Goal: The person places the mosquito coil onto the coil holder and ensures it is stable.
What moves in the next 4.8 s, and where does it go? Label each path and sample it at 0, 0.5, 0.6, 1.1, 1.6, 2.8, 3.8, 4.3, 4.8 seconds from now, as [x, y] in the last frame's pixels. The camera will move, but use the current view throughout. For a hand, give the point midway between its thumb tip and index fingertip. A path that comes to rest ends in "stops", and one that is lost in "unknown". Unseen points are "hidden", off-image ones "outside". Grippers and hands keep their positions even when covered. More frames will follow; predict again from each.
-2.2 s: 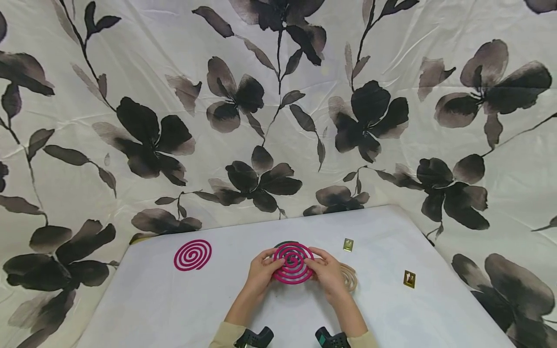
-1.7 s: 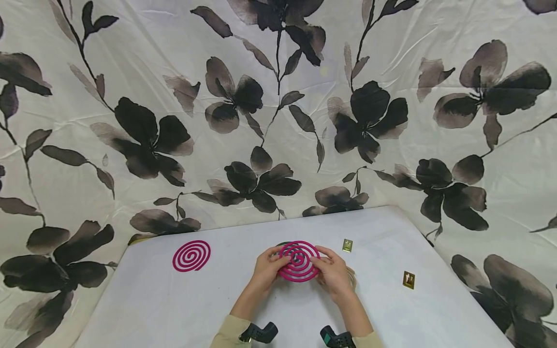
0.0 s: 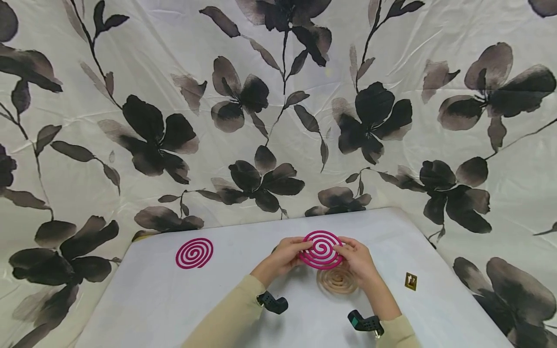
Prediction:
pink spiral mosquito coil: [321, 249] [324, 239] [325, 237] [335, 232] [340, 226] [349, 213] [349, 220] [351, 224] [352, 231]
left hand: [304, 239] [307, 230] [309, 228] [317, 223] [323, 217] [333, 208] [335, 213] [336, 217] [336, 223]
right hand: [327, 240] [329, 232] [331, 231] [337, 225] [342, 221] [351, 208] [351, 215] [351, 220] [351, 227]

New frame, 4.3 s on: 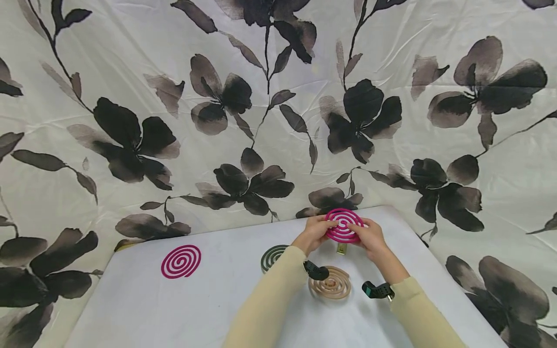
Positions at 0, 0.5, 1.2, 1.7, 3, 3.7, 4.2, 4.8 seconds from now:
pink spiral mosquito coil: [343, 225] [344, 232] [342, 238] [342, 242] [341, 247] stops
left hand: [328, 218] [328, 225] [327, 233] [329, 237] [328, 241] stops
right hand: [342, 221] [343, 228] [340, 235] [340, 236] [338, 242] stops

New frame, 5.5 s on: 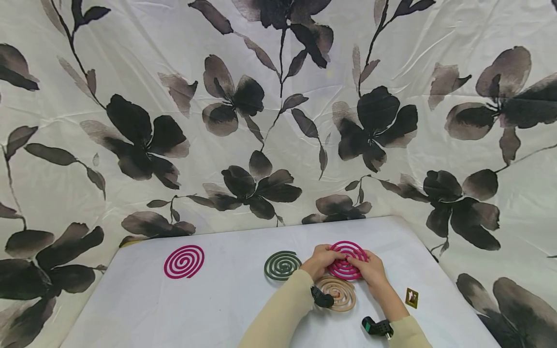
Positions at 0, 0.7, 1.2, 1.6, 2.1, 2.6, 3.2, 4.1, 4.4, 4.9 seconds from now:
left hand: [334, 251] [334, 252] [333, 251] [333, 250] [331, 251] [325, 251] [319, 245] [298, 241] [288, 246] [269, 255]
right hand: [344, 253] [344, 252] [344, 252] [343, 251] [345, 253] [348, 257] [357, 254] [327, 247] [313, 252] [295, 263]

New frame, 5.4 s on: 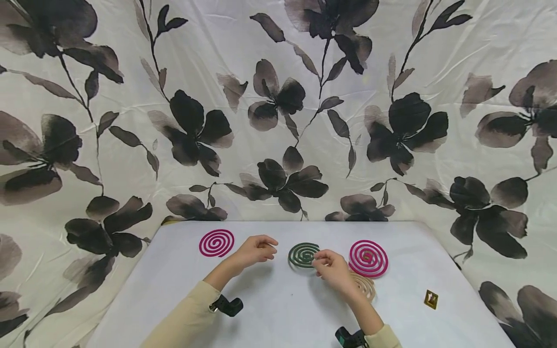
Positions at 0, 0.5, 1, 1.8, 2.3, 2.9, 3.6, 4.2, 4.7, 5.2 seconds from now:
left hand: [269, 247] [241, 253] [215, 259] [198, 248] [194, 241] [201, 239] [202, 240] [200, 237] [200, 239] [199, 245]
right hand: [305, 258] [292, 265] [283, 272] [270, 277] [262, 274] [257, 271] [255, 271] [253, 271] [249, 270] [245, 272]

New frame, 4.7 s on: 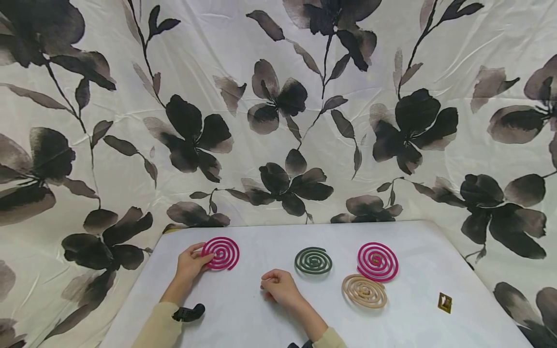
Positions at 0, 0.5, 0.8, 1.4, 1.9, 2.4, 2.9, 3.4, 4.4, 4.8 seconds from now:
pink spiral mosquito coil: [220, 253] [220, 259] [221, 263] [227, 269] [231, 274] [234, 278] [240, 283] [247, 283] [259, 280] [266, 280]
left hand: [203, 247] [202, 253] [203, 256] [207, 262] [213, 266] [215, 269] [221, 272] [227, 270] [235, 269] [244, 269]
right hand: [255, 279] [250, 281] [251, 279] [250, 272] [248, 272] [247, 273] [246, 273] [252, 272] [263, 271] [269, 270]

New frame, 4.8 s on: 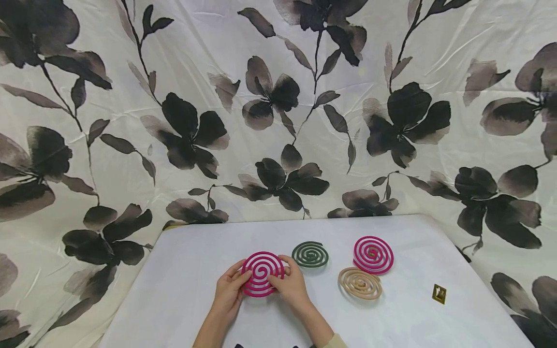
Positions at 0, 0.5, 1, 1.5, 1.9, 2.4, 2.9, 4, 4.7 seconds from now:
pink spiral mosquito coil: [262, 274] [272, 274] [284, 272] [296, 272] [307, 273] [316, 273] [327, 273] [355, 273] [376, 274]
left hand: [241, 263] [251, 262] [263, 259] [276, 260] [285, 260] [295, 259] [307, 259] [335, 257] [354, 259]
right hand: [265, 264] [275, 265] [287, 264] [300, 265] [308, 264] [319, 266] [331, 266] [358, 264] [378, 264]

